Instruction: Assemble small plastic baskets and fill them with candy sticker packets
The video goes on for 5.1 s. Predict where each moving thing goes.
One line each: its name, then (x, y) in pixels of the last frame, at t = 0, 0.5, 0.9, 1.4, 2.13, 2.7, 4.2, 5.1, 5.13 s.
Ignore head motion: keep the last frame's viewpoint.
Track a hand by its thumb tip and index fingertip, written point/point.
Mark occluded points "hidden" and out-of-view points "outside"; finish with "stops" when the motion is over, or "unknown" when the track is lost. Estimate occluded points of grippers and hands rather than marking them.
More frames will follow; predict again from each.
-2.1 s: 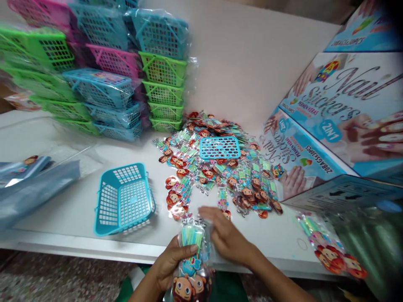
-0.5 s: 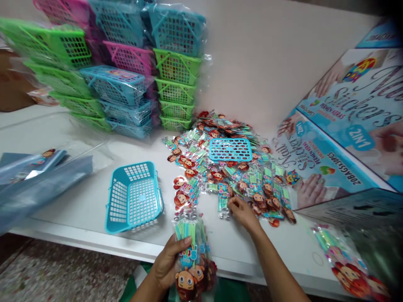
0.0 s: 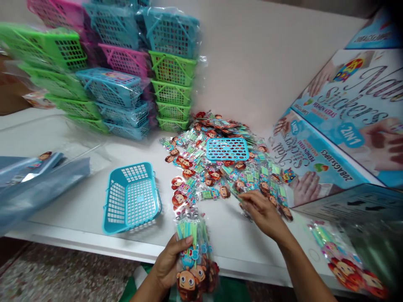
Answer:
large bunch of candy sticker packets: (194, 257) (198, 258) (194, 259) (189, 253) (196, 262) (192, 257) (184, 263) (189, 254) (190, 254)
left hand: (195, 238)/(198, 231) (190, 229)/(204, 227) (192, 243)/(197, 230) (186, 236)/(194, 221) (195, 253)/(203, 231) (185, 237)/(195, 233) (179, 255)/(188, 239) (185, 253)/(194, 232) (185, 253)/(195, 233)
right hand: (247, 201)/(240, 197) (219, 243)/(207, 249) (214, 201)/(211, 194) (211, 207)/(212, 219) (236, 202)/(236, 207) (225, 258)/(217, 262) (203, 205)/(202, 215) (205, 237)/(204, 246) (204, 237)/(204, 246)

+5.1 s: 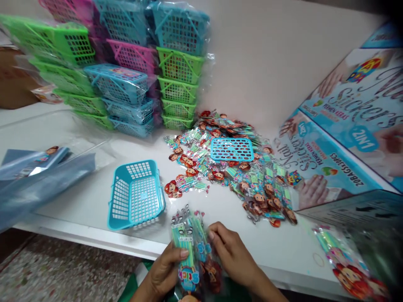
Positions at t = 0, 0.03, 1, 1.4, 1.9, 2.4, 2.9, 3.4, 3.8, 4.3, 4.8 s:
candy sticker packet: hidden hidden hidden hidden hidden hidden (241, 190) (233, 202) (227, 213) (227, 213) (223, 207)
candy sticker packet: hidden hidden hidden hidden hidden hidden hidden (238, 186) (243, 197) (220, 234) hidden
left hand: (189, 253)/(198, 233) (189, 253)/(199, 234) (184, 251)/(192, 230) (188, 251)/(196, 235) (189, 247)/(196, 229) (195, 244)/(200, 226) (188, 248)/(194, 231) (190, 246)/(196, 228) (190, 243)/(199, 227) (186, 242)/(197, 233) (180, 244)/(188, 224)
right hand: (210, 238)/(208, 247) (209, 238)/(208, 248) (210, 180)/(203, 176) (223, 187)/(219, 178) (235, 175)/(232, 180) (211, 229)/(203, 230) (240, 188)/(241, 184) (241, 181)/(242, 185) (252, 191)/(247, 191) (235, 226)/(230, 228) (219, 212)/(223, 206)

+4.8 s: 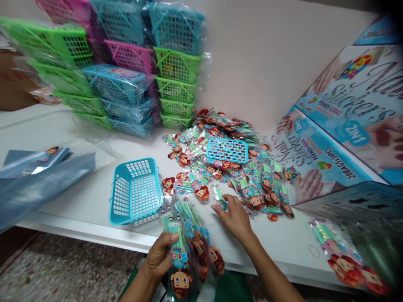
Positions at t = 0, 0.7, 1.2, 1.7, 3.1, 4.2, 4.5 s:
large bunch of candy sticker packets: (189, 247) (196, 249) (194, 251) (197, 253) (205, 246) (198, 253) (197, 253)
left hand: (180, 237)/(187, 218) (186, 243)/(193, 223) (189, 253)/(198, 230) (192, 267)/(202, 246) (199, 246)/(203, 229) (193, 249)/(202, 230) (193, 251)/(202, 232)
right hand: (217, 207)/(221, 201) (216, 234)/(209, 223) (216, 235)/(205, 228) unknown

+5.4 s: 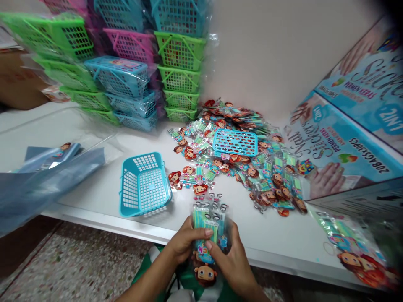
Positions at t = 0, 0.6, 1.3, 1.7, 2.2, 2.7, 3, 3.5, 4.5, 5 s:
blue plastic basket: (145, 185) (145, 185) (145, 185) (150, 200) (159, 196) (158, 197) (159, 198) (162, 195) (147, 196) (147, 196)
large bunch of candy sticker packets: (208, 240) (212, 233) (196, 194) (157, 174) (162, 193) (155, 197) (155, 198) (157, 194) (153, 198) (153, 198)
small bunch of candy sticker packets: hidden hidden hidden hidden hidden hidden hidden hidden (200, 180) (207, 222)
left hand: (213, 233)/(215, 214) (213, 234)/(214, 210) (131, 211)/(141, 207) (164, 220)/(165, 212) (158, 221)/(160, 216) (155, 220)/(160, 216) (155, 219)/(160, 215) (156, 219)/(160, 217) (170, 256)/(178, 249) (207, 204)/(209, 203)
right hand: (211, 239)/(221, 217) (208, 239)/(213, 212) (188, 197)/(186, 183) (152, 190)/(156, 164) (169, 194)/(160, 180) (161, 204)/(155, 191) (161, 208)/(154, 184) (160, 207)/(156, 188) (208, 193)/(202, 183) (227, 209)/(220, 204)

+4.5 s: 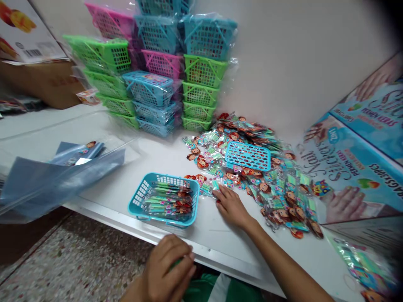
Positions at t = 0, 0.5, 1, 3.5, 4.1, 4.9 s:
blue perforated basket lid: (248, 157) (248, 157) (245, 152) (300, 175) stops
small bunch of candy sticker packets: (211, 188) (218, 231) (221, 234) hidden (227, 241) (225, 232)
left hand: (185, 261)/(195, 254) (219, 213)/(221, 213) (225, 213)/(224, 214) unknown
right hand: (218, 203)/(213, 191) (241, 220)/(232, 215) (266, 161)/(270, 161) (251, 162)/(245, 150) (237, 167)/(242, 161) (249, 152)/(249, 143)

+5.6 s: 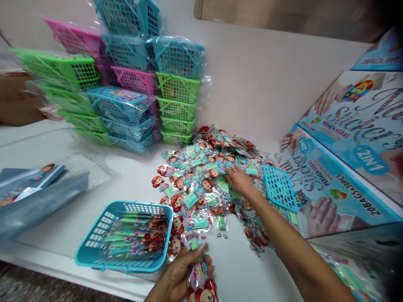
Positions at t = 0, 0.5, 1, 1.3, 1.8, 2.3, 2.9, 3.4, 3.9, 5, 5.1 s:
small bunch of candy sticker packets: (199, 273) (203, 284) (199, 293) (201, 292) outside outside (203, 298) (203, 282) (202, 284) (207, 286) (205, 283)
left hand: (202, 247)/(207, 248) (207, 266)/(211, 254) (202, 270)/(203, 254) (201, 265)/(201, 241) (201, 278)/(200, 259) (201, 285)/(203, 259) (203, 274)/(206, 255) (201, 265)/(204, 250) (199, 259)/(201, 247) (206, 265)/(210, 250) (206, 265)/(209, 250)
right hand: (226, 177)/(223, 170) (214, 245)/(198, 241) (208, 201)/(202, 193) (210, 256)/(208, 264) (222, 214)/(223, 210) (208, 231)/(210, 233) (237, 211)/(234, 214) (220, 179)/(214, 165) (234, 156)/(233, 165) (237, 174)/(241, 177) (245, 170)/(245, 171)

